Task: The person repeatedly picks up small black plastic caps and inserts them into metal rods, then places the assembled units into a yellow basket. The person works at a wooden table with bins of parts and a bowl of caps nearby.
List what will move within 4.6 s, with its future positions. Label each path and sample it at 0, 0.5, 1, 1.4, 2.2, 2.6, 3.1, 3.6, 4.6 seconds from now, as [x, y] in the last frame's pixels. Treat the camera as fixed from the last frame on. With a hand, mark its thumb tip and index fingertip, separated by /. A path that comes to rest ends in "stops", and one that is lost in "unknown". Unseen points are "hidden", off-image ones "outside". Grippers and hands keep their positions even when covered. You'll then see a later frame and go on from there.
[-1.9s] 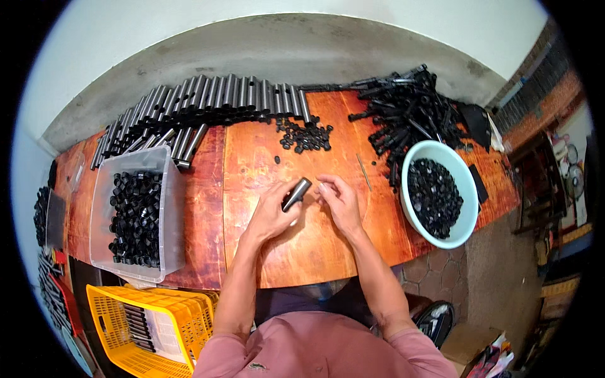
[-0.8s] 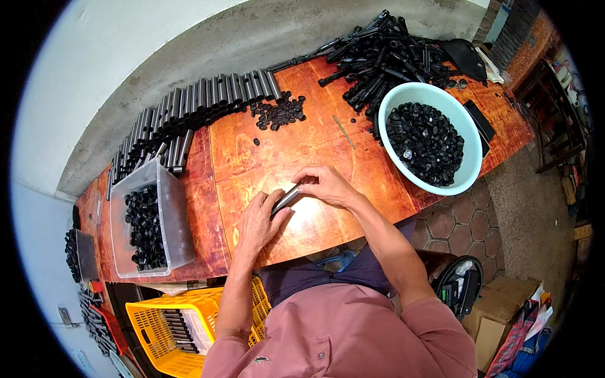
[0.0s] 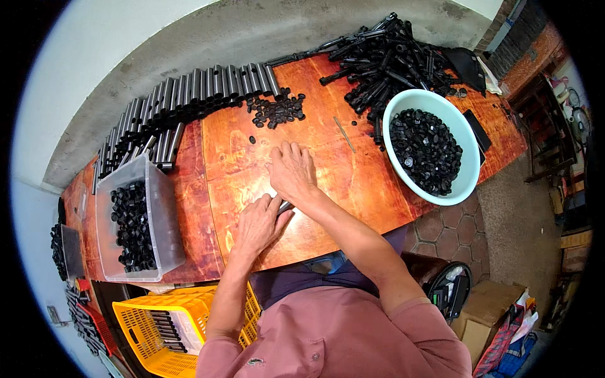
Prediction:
left hand: [291, 213]/[281, 200] [290, 214]/[286, 194] [288, 214]/[285, 190] [292, 217]/[284, 193] [293, 211]/[281, 182] [299, 204]/[284, 174] [297, 209]/[286, 179] [293, 205]/[282, 173] [298, 203]/[286, 171]
right hand: [269, 166]/[278, 156] [269, 168]/[279, 156] [269, 165]/[278, 152] [272, 165]/[280, 150] [277, 161]/[285, 146] stops

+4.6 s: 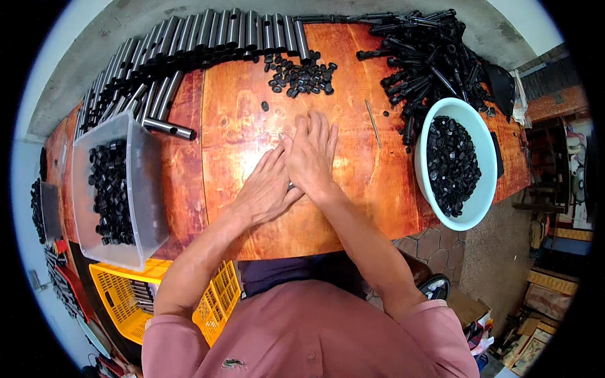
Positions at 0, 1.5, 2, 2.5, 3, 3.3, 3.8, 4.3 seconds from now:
metal rod with side hole: [291, 185] [252, 178] [257, 177] [258, 179] [258, 178] [256, 177] [256, 178] [271, 185]
small black plastic cap: hidden hidden hidden hidden hidden hidden [308, 133] [327, 156]
pile of small black caps: [300, 76] [300, 76] [300, 76] [290, 78] [292, 103] stops
metal rod with side hole: [302, 41] [302, 41] [302, 41] [304, 44] [321, 56] stops
left hand: [305, 190]/[296, 150] [239, 153]/[258, 151] [249, 156]/[262, 154] [252, 158]/[263, 153] [251, 156]/[262, 152] [249, 156]/[261, 152] [249, 156]/[260, 151] [258, 161]/[274, 154]
right hand: [287, 140]/[300, 119] [324, 116]/[328, 106] [311, 109]/[314, 96] [295, 86]/[313, 62] [322, 106]/[325, 96] [318, 115]/[318, 109] [312, 138]/[315, 130] [324, 159]/[326, 152]

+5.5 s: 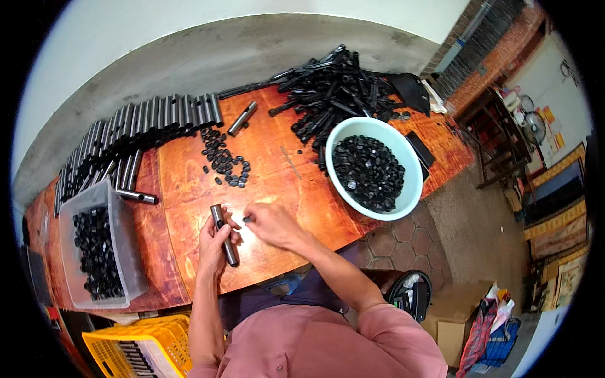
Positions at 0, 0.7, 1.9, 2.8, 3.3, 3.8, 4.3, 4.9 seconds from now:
metal rod with side hole: [224, 235] [222, 237] [226, 235] [233, 236] [235, 238] [236, 233] [231, 236] [233, 238]
small black plastic cap: [249, 218] [228, 233] [230, 227] [241, 217] [228, 227] [235, 219] [233, 224] hidden
left hand: [230, 223]/[227, 210] [228, 222]/[224, 211] [227, 222]/[224, 209] [214, 213]/[229, 209] [222, 215]/[227, 209] [228, 217]/[232, 204] stops
right hand: [250, 222]/[249, 217] [235, 232]/[231, 226] [236, 231]/[235, 220] [243, 222]/[243, 212] [235, 231]/[231, 220] [238, 225]/[238, 215] [234, 228]/[233, 217] [243, 221]/[243, 215]

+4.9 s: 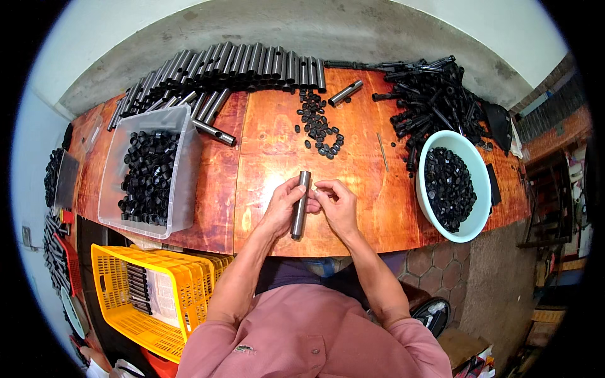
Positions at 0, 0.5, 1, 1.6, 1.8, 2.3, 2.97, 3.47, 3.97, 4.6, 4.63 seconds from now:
metal rod with side hole: [301, 205] [313, 196] [320, 196] [314, 201] [315, 202] [309, 207] [313, 211] [288, 208] [269, 221] [234, 274] [231, 273]
small black plastic cap: hidden hidden hidden hidden hidden hidden hidden [286, 193] [264, 204] hidden hidden
left hand: [304, 185]/[311, 180] [317, 203]/[316, 182] [322, 202]/[322, 186] [311, 213]/[311, 194] [311, 213]/[311, 195] [309, 217]/[308, 197] [312, 218]/[312, 193] [280, 200]/[295, 196] [256, 214]/[274, 207] [247, 278]/[239, 266] [243, 278]/[236, 266]
right hand: [318, 191]/[318, 186] [325, 189]/[323, 181] [329, 195]/[326, 187] [332, 201]/[331, 190] [331, 198]/[331, 189] [306, 168]/[319, 160] [308, 170]/[321, 159] [331, 162]/[331, 166] [331, 155]/[330, 162] [335, 150]/[335, 155] [335, 149]/[334, 154]

